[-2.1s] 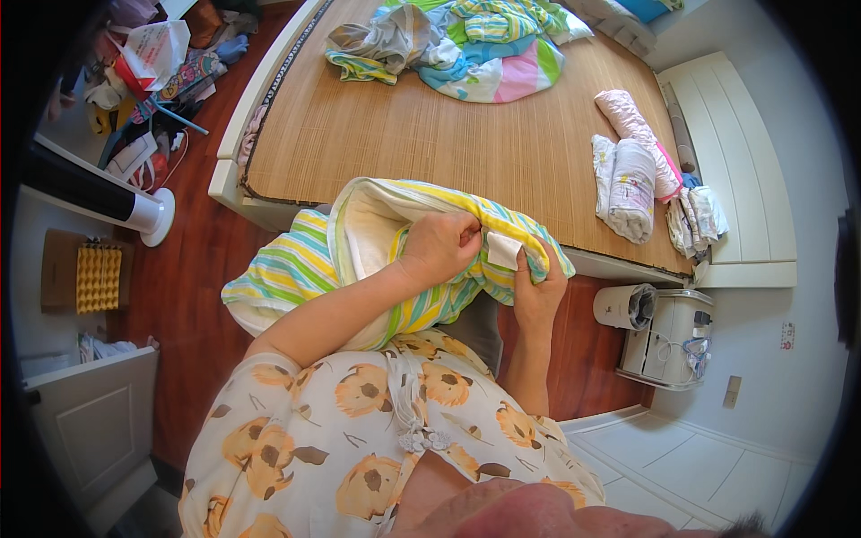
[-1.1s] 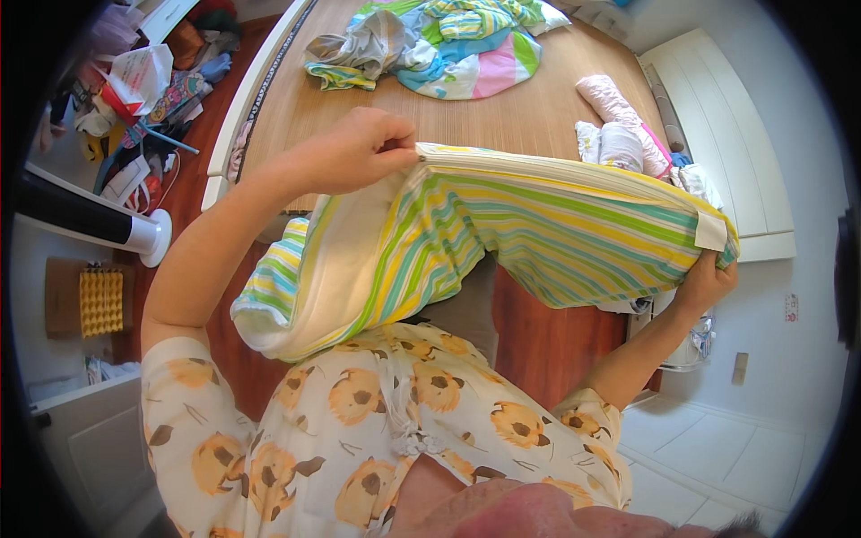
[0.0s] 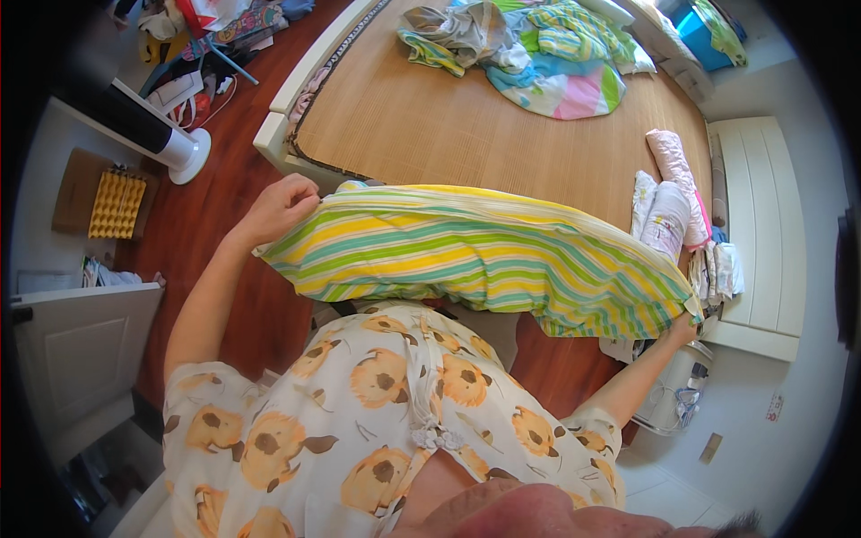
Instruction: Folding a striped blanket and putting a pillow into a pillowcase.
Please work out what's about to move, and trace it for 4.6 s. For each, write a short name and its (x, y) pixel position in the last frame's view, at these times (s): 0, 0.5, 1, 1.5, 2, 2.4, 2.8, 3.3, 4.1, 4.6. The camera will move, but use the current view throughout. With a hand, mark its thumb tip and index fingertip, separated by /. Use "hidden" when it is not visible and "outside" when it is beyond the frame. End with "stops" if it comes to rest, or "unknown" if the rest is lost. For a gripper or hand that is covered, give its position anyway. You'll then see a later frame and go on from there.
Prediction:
green and yellow striped blanket cover: (471, 253) (491, 239) (559, 38) (481, 170) (455, 163) (462, 167) (472, 177) (464, 176) (453, 182) (487, 212)
left hand: (316, 206)/(312, 203) (326, 185)/(325, 185) unknown
right hand: (692, 305)/(693, 309) (696, 280)/(698, 283) (778, 300)/(779, 305) (547, 260)/(562, 240) (460, 254)/(469, 231) (496, 252)/(489, 255) (545, 267)/(531, 266) (562, 265)/(539, 263) (560, 263)/(541, 253) (657, 302)/(652, 285)

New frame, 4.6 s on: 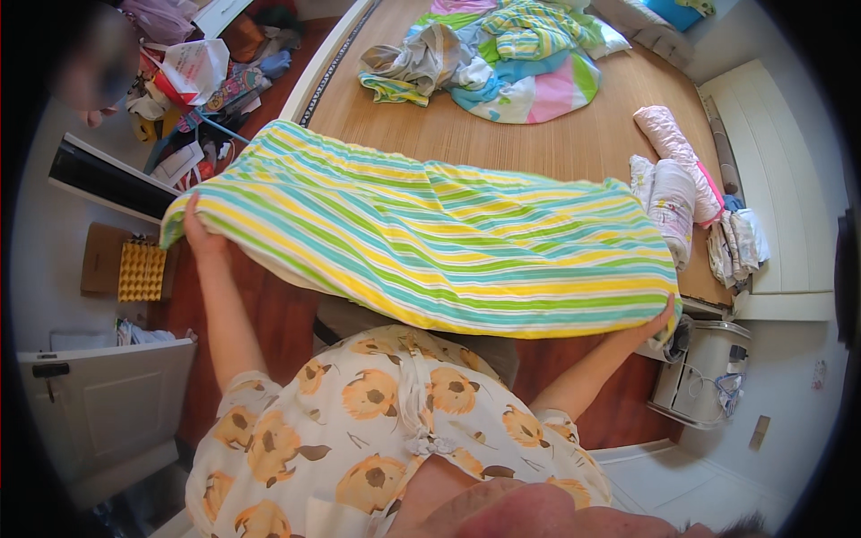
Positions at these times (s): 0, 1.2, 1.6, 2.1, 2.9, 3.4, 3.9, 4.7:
green and yellow striped blanket cover: (444, 239) (435, 135) (434, 204) (428, 220) (422, 225) (419, 227) (418, 226) (401, 230)
left hand: (198, 196)/(211, 185) (237, 169)/(240, 168) (253, 227)/(256, 233) (273, 243)/(269, 250) (416, 305)/(408, 303) (424, 294)/(421, 302) (417, 304)/(415, 305) (354, 306)/(349, 311)
right hand: (663, 293)/(656, 275) (717, 234)/(710, 236) (644, 273)/(648, 280) (440, 310)/(439, 275) (433, 280)/(444, 287) (436, 281)/(445, 284) (433, 290)/(436, 288) (405, 296)/(412, 287)

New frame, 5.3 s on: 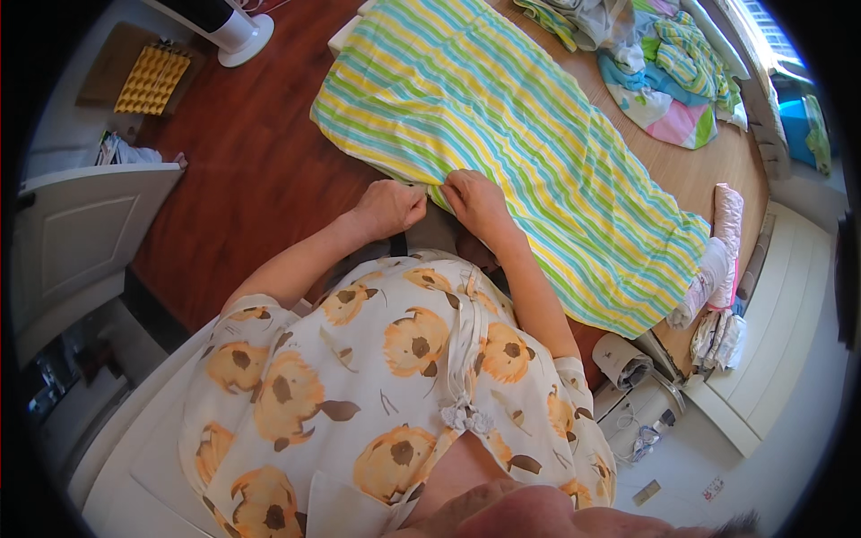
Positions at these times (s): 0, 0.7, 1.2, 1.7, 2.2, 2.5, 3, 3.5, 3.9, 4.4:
green and yellow striped blanket cover: (504, 151) (511, 131) (495, 135) (491, 139) (488, 156) (493, 164) (503, 178) (541, 193) (620, 173) (550, 159)
left hand: (421, 204)/(414, 205) (409, 172)/(402, 177) (314, 177)/(310, 181) (333, 151)/(341, 158) (289, 129)/(288, 136) (275, 126)/(281, 137) (287, 146)/(292, 153) (284, 113)/(290, 118) unknown
right hand: (444, 191)/(449, 187) (566, 198)/(562, 172) (525, 212)/(524, 199) (519, 221)/(518, 205) (483, 245)/(483, 226) (517, 271)/(525, 257) (552, 320)/(538, 311) (581, 312)/(576, 297) (724, 317)/(719, 312) (655, 331)/(653, 327)

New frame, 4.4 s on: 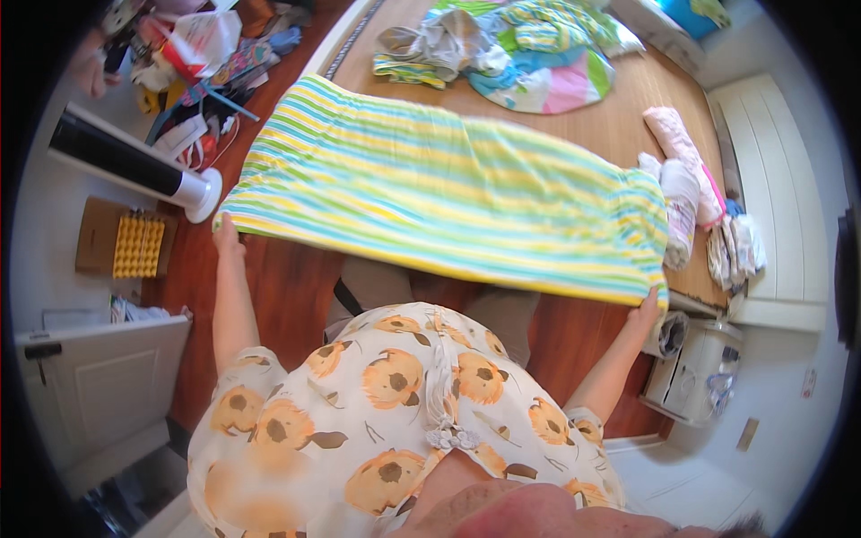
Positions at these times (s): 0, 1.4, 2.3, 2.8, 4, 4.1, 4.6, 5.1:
green and yellow striped blanket cover: (451, 191) (410, 200) (399, 195) (412, 207) (417, 200) (420, 203) stops
left hand: (220, 209)/(227, 210) (288, 127)/(275, 128) (268, 115)/(261, 105) (300, 105)/(301, 106) (267, 117)/(266, 117) (285, 120)/(283, 118) (312, 120)/(306, 122) (316, 121)/(313, 115)
right hand: (654, 283)/(653, 281) (567, 329)/(565, 334) (557, 319)/(561, 322) (558, 326)/(563, 330) (553, 154)/(555, 158) (571, 160)/(577, 167) (502, 143)/(517, 152) (538, 155)/(553, 155)

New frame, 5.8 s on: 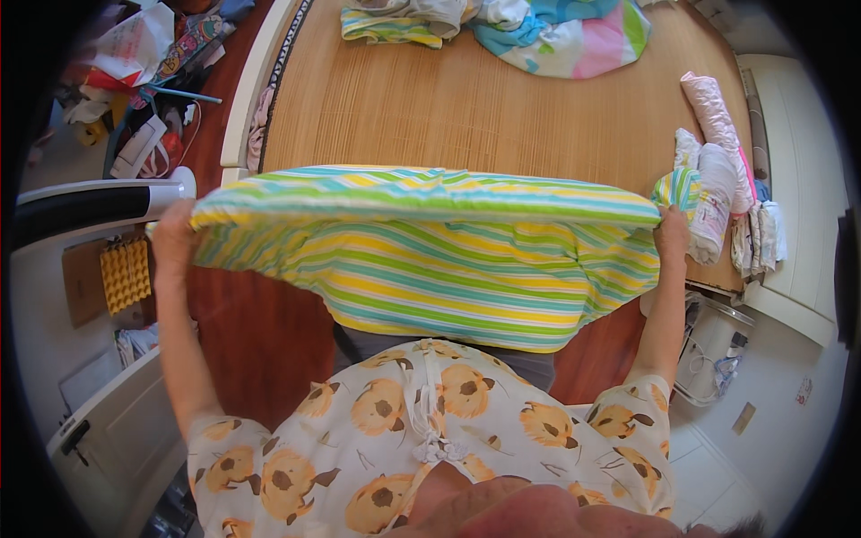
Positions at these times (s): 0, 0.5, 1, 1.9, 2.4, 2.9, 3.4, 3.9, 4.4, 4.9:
green and yellow striped blanket cover: (444, 242) (648, 37) (462, 183) (413, 183) (408, 181) (422, 177) (436, 181) (465, 178) (504, 189) (508, 197)

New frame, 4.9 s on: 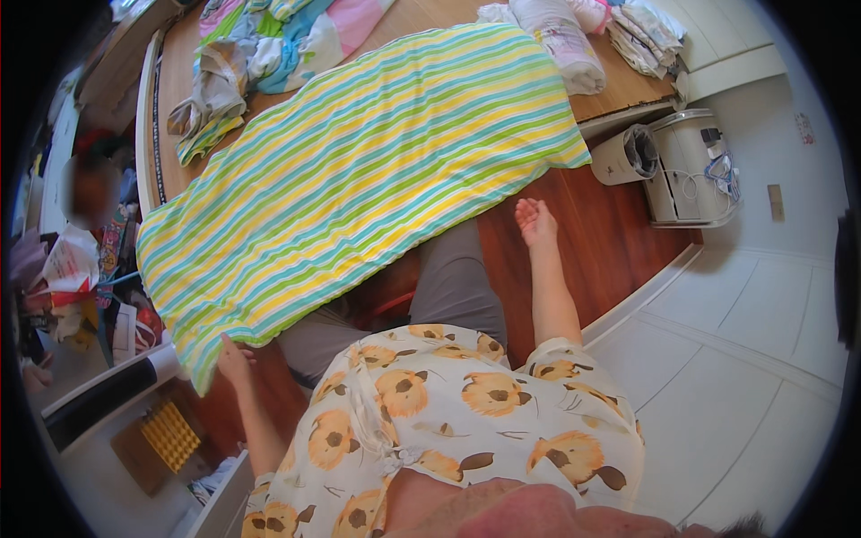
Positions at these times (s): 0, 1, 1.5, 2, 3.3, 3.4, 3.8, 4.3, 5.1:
green and yellow striped blanket cover: (366, 182) (378, 180) (370, 190) (377, 192) (349, 206) (347, 210) (323, 221) (307, 238) (355, 210)
left hand: (228, 335)/(243, 341) (298, 316)/(306, 296) (310, 325)/(314, 303) (309, 323)/(314, 302) (302, 340)/(288, 319) (280, 341)/(258, 327) (253, 333)/(260, 330) (170, 356)/(162, 354) (470, 275)/(473, 238)
right hand: (539, 198)/(526, 198) (579, 183)/(579, 186) (552, 189)/(561, 183) (558, 206)/(559, 202) (608, 185)/(602, 189) (610, 184)/(604, 186) (573, 135)/(576, 124) (535, 164)/(528, 142) (566, 231)/(552, 229)

